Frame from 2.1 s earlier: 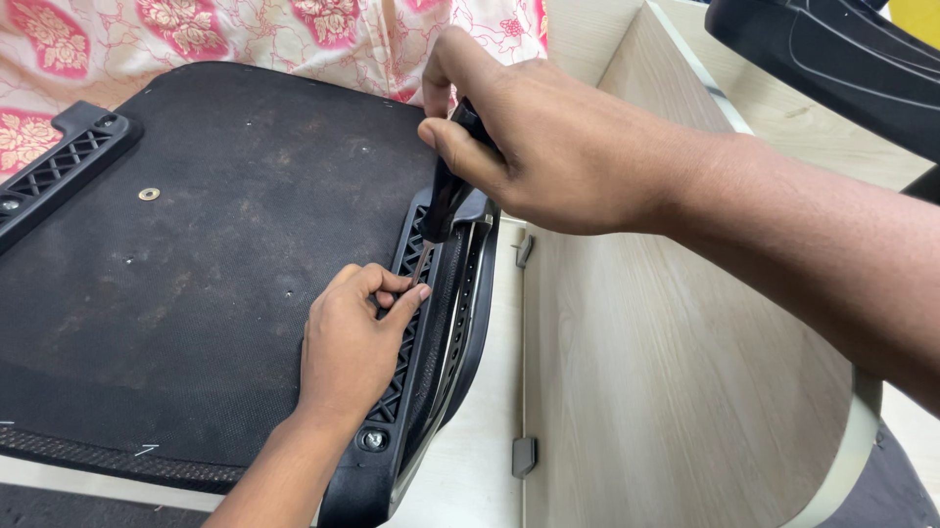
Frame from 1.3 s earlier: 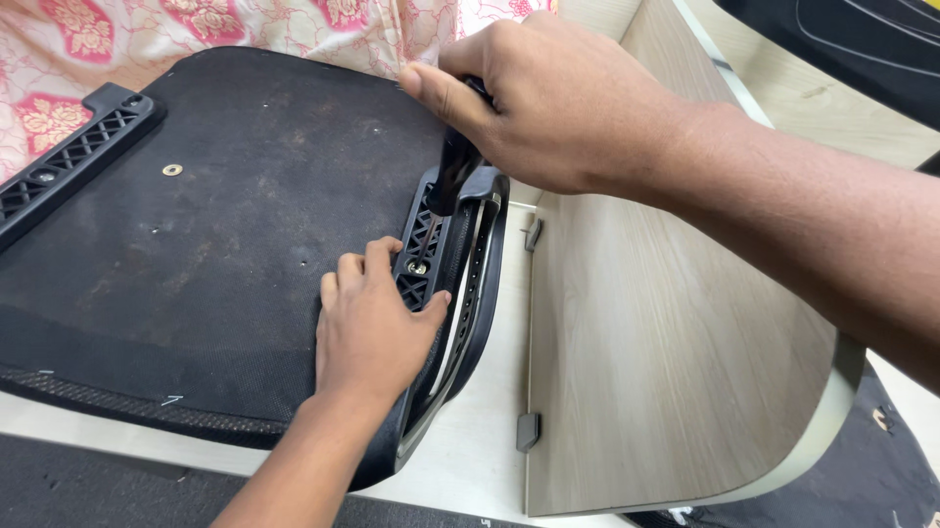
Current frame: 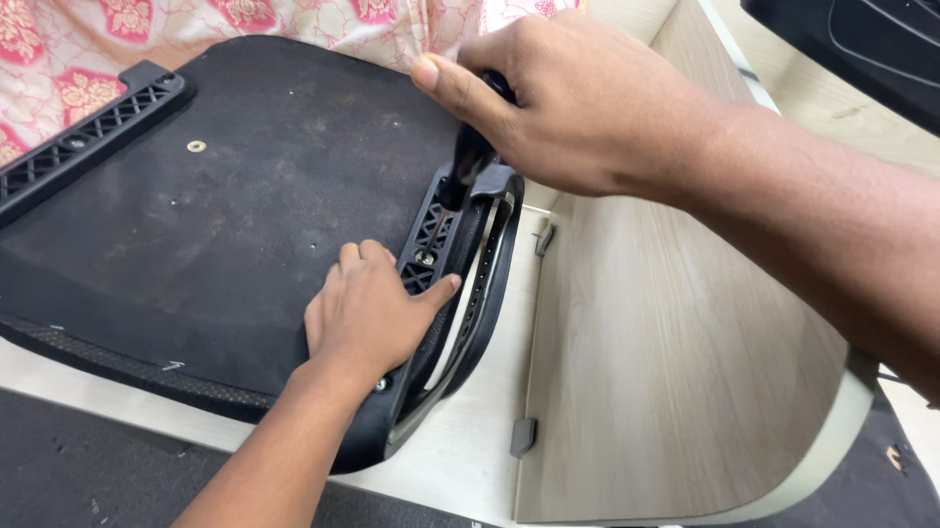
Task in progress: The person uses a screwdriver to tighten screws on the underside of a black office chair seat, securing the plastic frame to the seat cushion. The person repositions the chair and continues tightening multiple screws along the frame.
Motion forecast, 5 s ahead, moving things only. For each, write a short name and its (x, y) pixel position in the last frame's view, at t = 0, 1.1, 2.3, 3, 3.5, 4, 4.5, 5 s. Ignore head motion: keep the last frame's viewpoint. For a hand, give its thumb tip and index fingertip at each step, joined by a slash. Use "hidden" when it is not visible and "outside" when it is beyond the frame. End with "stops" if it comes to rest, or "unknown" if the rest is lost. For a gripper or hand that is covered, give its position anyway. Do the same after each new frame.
black-handled screwdriver: (463, 172) (444, 168) (451, 173) (471, 187) (462, 177) (449, 157) (435, 157) (457, 161)
left hand: (454, 283)/(387, 270) (431, 265)/(420, 262) (436, 269)/(425, 262) (435, 273)/(429, 261) (436, 271)/(423, 260) (432, 265)/(421, 260) (431, 262)/(426, 241) (432, 260)/(424, 252)
right hand: (448, 89)/(478, 103) (425, 76)/(442, 91) (441, 105)/(459, 95) (477, 112)/(511, 141) (465, 111)/(477, 95) (458, 83)/(448, 53) (430, 81)/(437, 53) (456, 60)/(486, 87)

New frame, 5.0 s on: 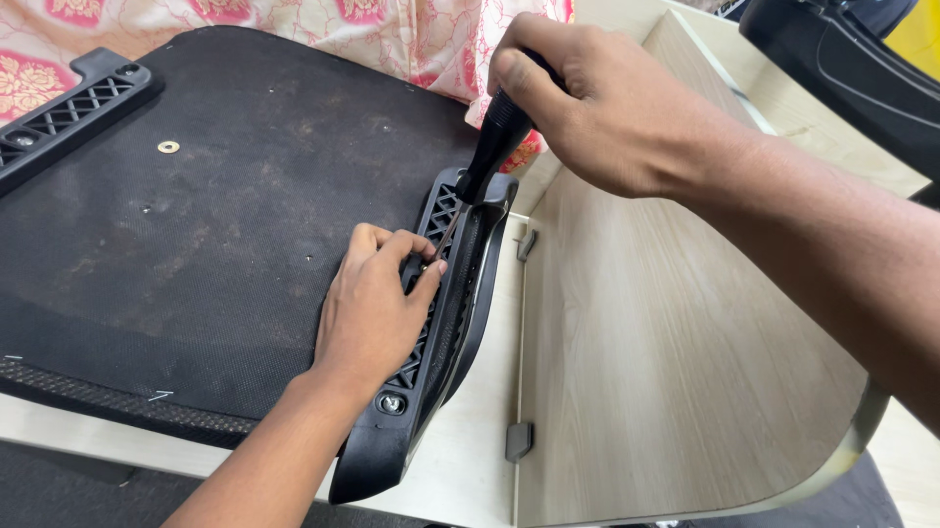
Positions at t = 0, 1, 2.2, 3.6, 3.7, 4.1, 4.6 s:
right hand: (491, 60)/(512, 89) (484, 70)/(499, 100) (495, 60)/(507, 96) (501, 61)/(519, 92) (512, 72)/(549, 119) (501, 69)/(531, 97) (510, 76)/(533, 111)

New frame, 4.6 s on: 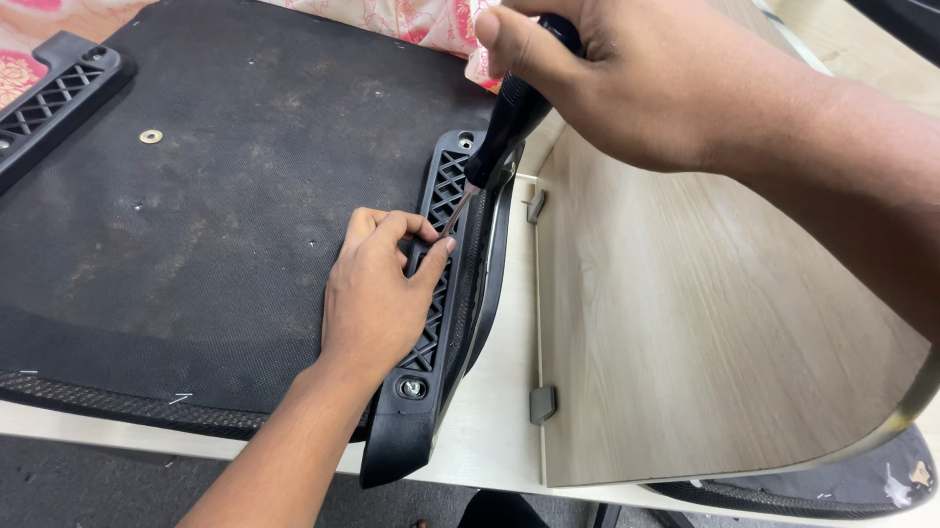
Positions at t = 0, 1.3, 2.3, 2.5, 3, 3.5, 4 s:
right hand: (510, 29)/(537, 68) (501, 33)/(524, 51) (486, 32)/(504, 60) (494, 49)/(506, 71) (500, 48)/(504, 58) (506, 31)/(515, 31) (502, 27)/(513, 54)

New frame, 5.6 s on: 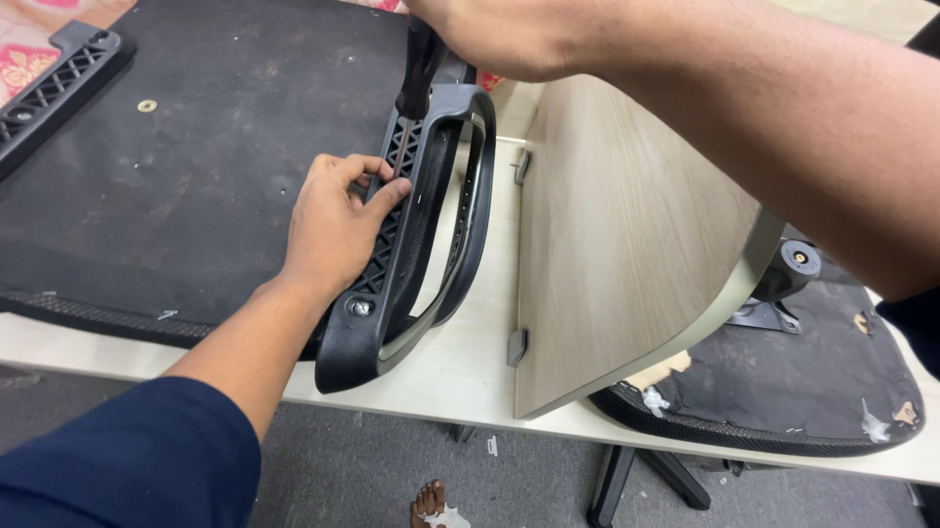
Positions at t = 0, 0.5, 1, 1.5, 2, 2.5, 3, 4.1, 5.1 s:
black-handled screwdriver: (416, 88) (414, 85) (419, 87) (425, 89) (422, 81) (411, 87) (398, 87) (391, 65) (417, 71)
silver screw: hidden hidden hidden hidden hidden (387, 186) (381, 179) (357, 153) (373, 169)
left hand: (410, 188)/(394, 180) (413, 178)/(390, 178) (411, 191)/(393, 193) (411, 192)/(392, 196) (410, 193)/(393, 197) (406, 194)/(398, 183) (407, 195)/(401, 183) (415, 198)/(394, 174) (424, 203)/(384, 162)
right hand: outside/(448, 40) (407, 6)/(445, 64) unknown

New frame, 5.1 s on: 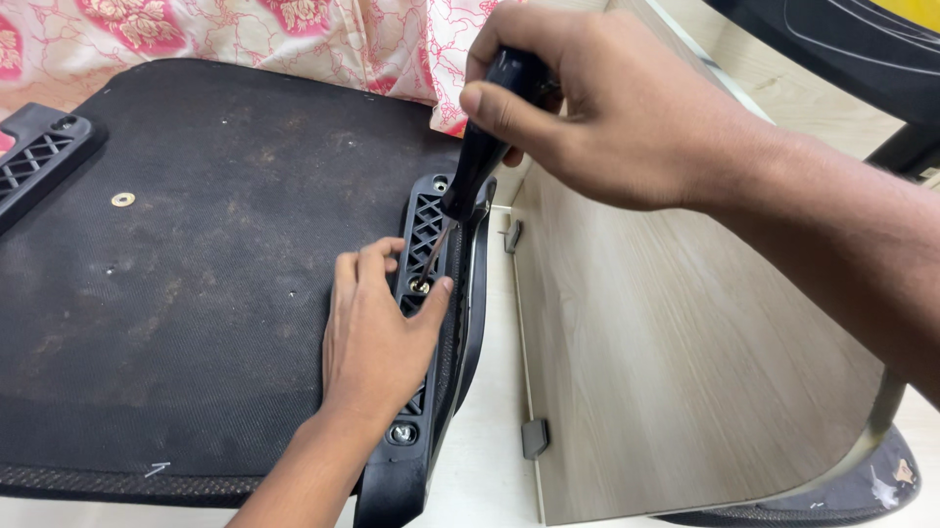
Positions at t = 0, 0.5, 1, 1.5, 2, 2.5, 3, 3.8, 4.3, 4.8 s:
black-handled screwdriver: (468, 179) (492, 170) (494, 178) (499, 173) stops
silver screw: (420, 286) (417, 289) (411, 270) (408, 271) (405, 271) (402, 272) (400, 277) hidden hidden hidden
left hand: (445, 290)/(395, 244) (408, 294)/(423, 280) (401, 291)/(416, 281) (400, 287)/(410, 276) (403, 297)/(408, 277) (387, 287)/(410, 279) (385, 280)/(396, 272) (381, 284)/(381, 264) (399, 280)/(382, 272) (400, 292)/(424, 277)
right hand: (465, 95)/(479, 90) (495, 69)/(517, 87) (494, 92)/(524, 111) (501, 90)/(532, 108) (503, 98)/(529, 110) (501, 88)/(534, 107) (500, 90)/(535, 108) stops

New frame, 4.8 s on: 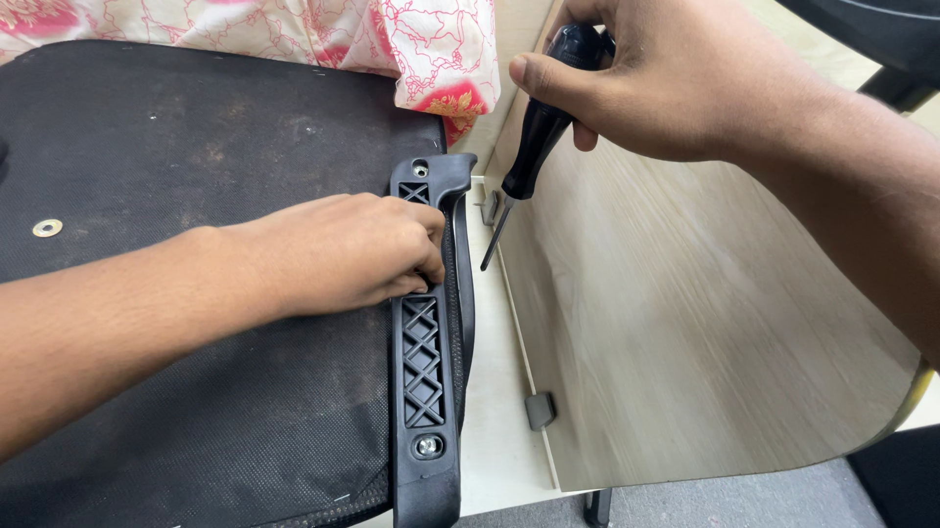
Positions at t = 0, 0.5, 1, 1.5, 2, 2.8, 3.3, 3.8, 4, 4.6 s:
black-handled screwdriver: (529, 158) (528, 161) (527, 163) (523, 165) (517, 167) (513, 149) (516, 162) (513, 154) (513, 150) (497, 130)
left hand: (421, 300)/(441, 280) (417, 296)/(418, 279) (411, 297)/(428, 284) (404, 279)/(405, 278) (406, 284)/(387, 270) (411, 293)/(418, 279) (409, 287)/(419, 278) (404, 283)/(397, 280) (405, 280)/(391, 286) (431, 297)/(413, 290)
right hand: (524, 66)/(564, 89) (523, 74)/(566, 89) (525, 75)/(569, 92) (517, 75)/(566, 96) (512, 76)/(563, 98) (510, 51)/(553, 76) (503, 67)/(545, 62) (512, 50)/(545, 54) (512, 40)/(543, 44) (510, 14)/(525, 23)

